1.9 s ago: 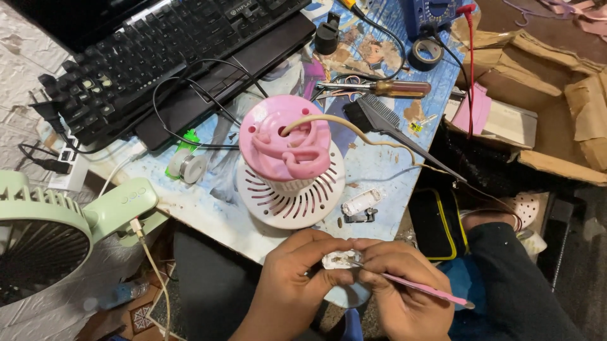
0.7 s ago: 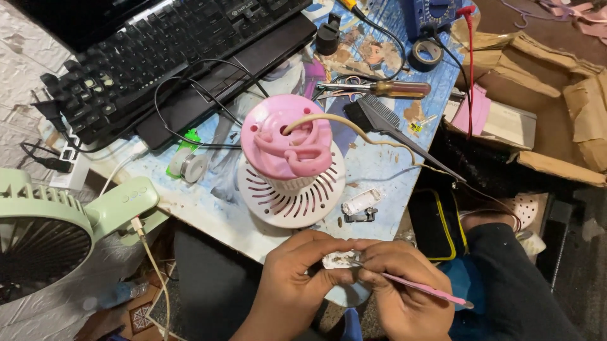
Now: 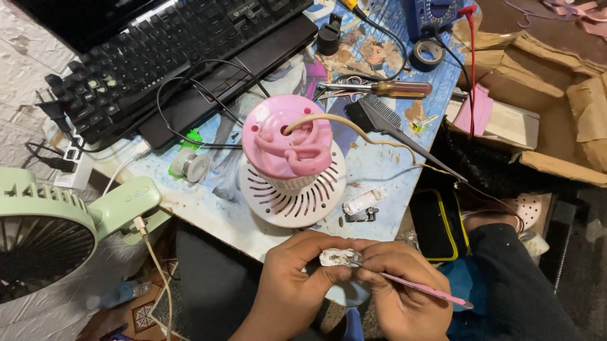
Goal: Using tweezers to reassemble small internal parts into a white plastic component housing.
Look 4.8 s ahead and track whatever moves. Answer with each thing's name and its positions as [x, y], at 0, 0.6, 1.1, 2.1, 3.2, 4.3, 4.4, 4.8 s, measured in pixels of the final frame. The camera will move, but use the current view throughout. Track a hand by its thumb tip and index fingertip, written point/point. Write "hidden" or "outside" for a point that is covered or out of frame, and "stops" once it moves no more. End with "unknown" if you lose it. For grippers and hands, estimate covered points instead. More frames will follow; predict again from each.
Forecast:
pink tweezers: [415, 286] [414, 285] [411, 279] [408, 277] [405, 279] [401, 278] [401, 280] [401, 283]
left hand: [352, 268]/[356, 245] [352, 267]/[356, 243] [354, 266]/[354, 241] [350, 264]/[351, 243] [340, 259]/[338, 231] [336, 267]/[340, 234] stops

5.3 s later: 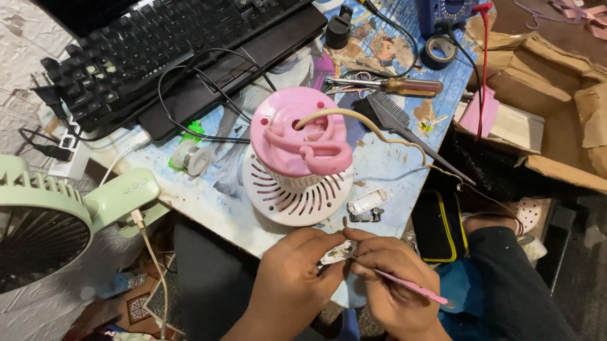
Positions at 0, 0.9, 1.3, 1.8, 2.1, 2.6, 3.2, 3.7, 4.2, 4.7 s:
left hand: [343, 258]/[344, 237] [350, 269]/[350, 238] [346, 268]/[353, 238] [343, 265]/[350, 237] [342, 265]/[348, 239] [347, 263]/[344, 239] stops

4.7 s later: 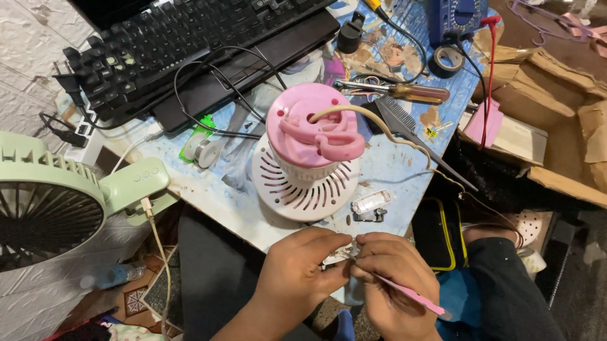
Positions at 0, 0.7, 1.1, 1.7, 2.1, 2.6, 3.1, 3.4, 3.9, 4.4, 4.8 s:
white plastic component housing: [340, 254] [339, 254] [340, 254] [340, 254] [339, 252] [317, 256] [320, 249] stops
pink tweezers: [403, 289] [404, 289] [404, 289] [404, 285] [456, 284] [455, 272] [451, 280] [447, 282] [458, 295] [443, 300] [437, 298]
left hand: [353, 264]/[349, 239] [353, 263]/[352, 239] [351, 265]/[354, 243] [352, 265]/[351, 239] [344, 264]/[348, 237] [321, 265]/[322, 240] [324, 264]/[321, 237] [325, 262]/[320, 235] [342, 275]/[334, 252] [360, 261]/[350, 245] [330, 273]/[309, 260]
right hand: [357, 262]/[354, 267] [356, 266]/[357, 268] [358, 263]/[354, 266] [359, 260]/[355, 264] [404, 263]/[407, 262] [412, 255]/[415, 247] [406, 264]/[408, 256] [403, 266]/[407, 258] [425, 279]/[428, 258] [404, 318]/[423, 264] outside/[424, 254]

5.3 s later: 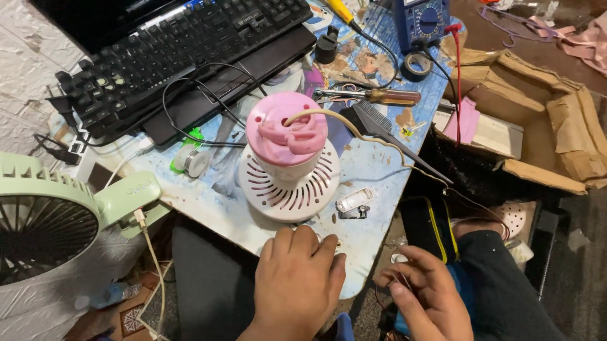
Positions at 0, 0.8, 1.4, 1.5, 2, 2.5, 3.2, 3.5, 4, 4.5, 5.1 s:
pink tweezers: [408, 284] [409, 263] [397, 291] [397, 292] [404, 288] hidden hidden hidden [385, 268] hidden hidden
tiny white and metal part: [349, 259] [377, 285] [357, 278] [359, 283] [364, 288] hidden hidden hidden hidden hidden hidden
left hand: [344, 260]/[334, 241] [381, 283]/[384, 265] [364, 281]/[367, 262] [367, 282]/[369, 266] [359, 281]/[370, 266] [364, 303]/[377, 292] [274, 248]/[272, 228] [283, 246]/[278, 226] [286, 251]/[280, 237] [351, 286]/[359, 273] [354, 277]/[353, 276]
right hand: [396, 280]/[402, 248] [382, 268]/[385, 261] [386, 286]/[371, 278] [383, 286]/[371, 278] [372, 287]/[368, 274] [369, 301]/[362, 294] [374, 286]/[368, 291] [369, 272]/[364, 283] [366, 270]/[359, 280] [361, 280]/[365, 295] [369, 292]/[361, 273]

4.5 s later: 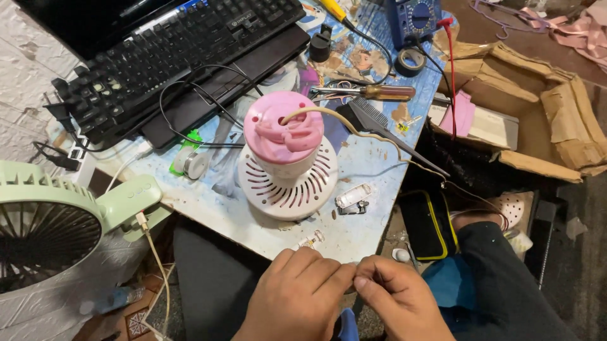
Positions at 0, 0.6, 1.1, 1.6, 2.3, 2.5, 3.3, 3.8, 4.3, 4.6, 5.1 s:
left hand: [346, 280]/[355, 267] [349, 272]/[349, 271] [347, 272]/[348, 270] [351, 271]/[350, 270] [346, 275]/[350, 275] [347, 275]/[352, 277] [351, 277]/[358, 279] [352, 276]/[352, 285] [349, 275]/[356, 272] [350, 271]/[350, 263] [349, 271]/[354, 262]
right hand: [358, 275]/[363, 289] [366, 287]/[357, 268] [366, 287]/[356, 267] [365, 285]/[358, 268] [362, 281]/[358, 274] [364, 282]/[359, 273] [365, 283]/[361, 274] [364, 284]/[360, 273] [363, 283]/[361, 269] [367, 285]/[362, 263] [363, 283]/[358, 263]

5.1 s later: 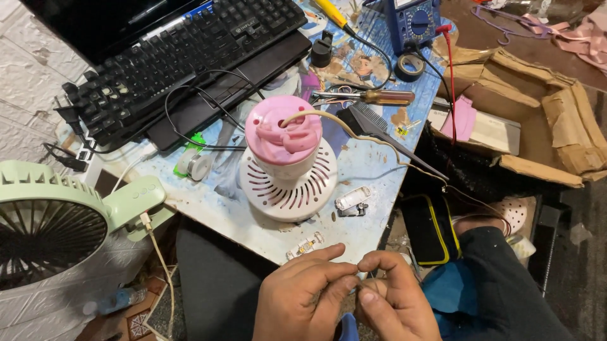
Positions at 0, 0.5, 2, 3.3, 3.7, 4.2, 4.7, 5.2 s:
left hand: [350, 275]/[355, 266] [352, 282]/[357, 280] [356, 284]/[361, 286] [355, 292]/[364, 293] [353, 292]/[360, 284] [352, 294]/[359, 287] [352, 290]/[355, 293] [352, 287]/[354, 289]
right hand: [365, 288]/[360, 267] [369, 291]/[366, 279] [370, 296]/[359, 274] [371, 300]/[359, 281] [369, 300]/[354, 278] [369, 299]/[355, 278] [368, 300]/[353, 278] [362, 295]/[352, 278]

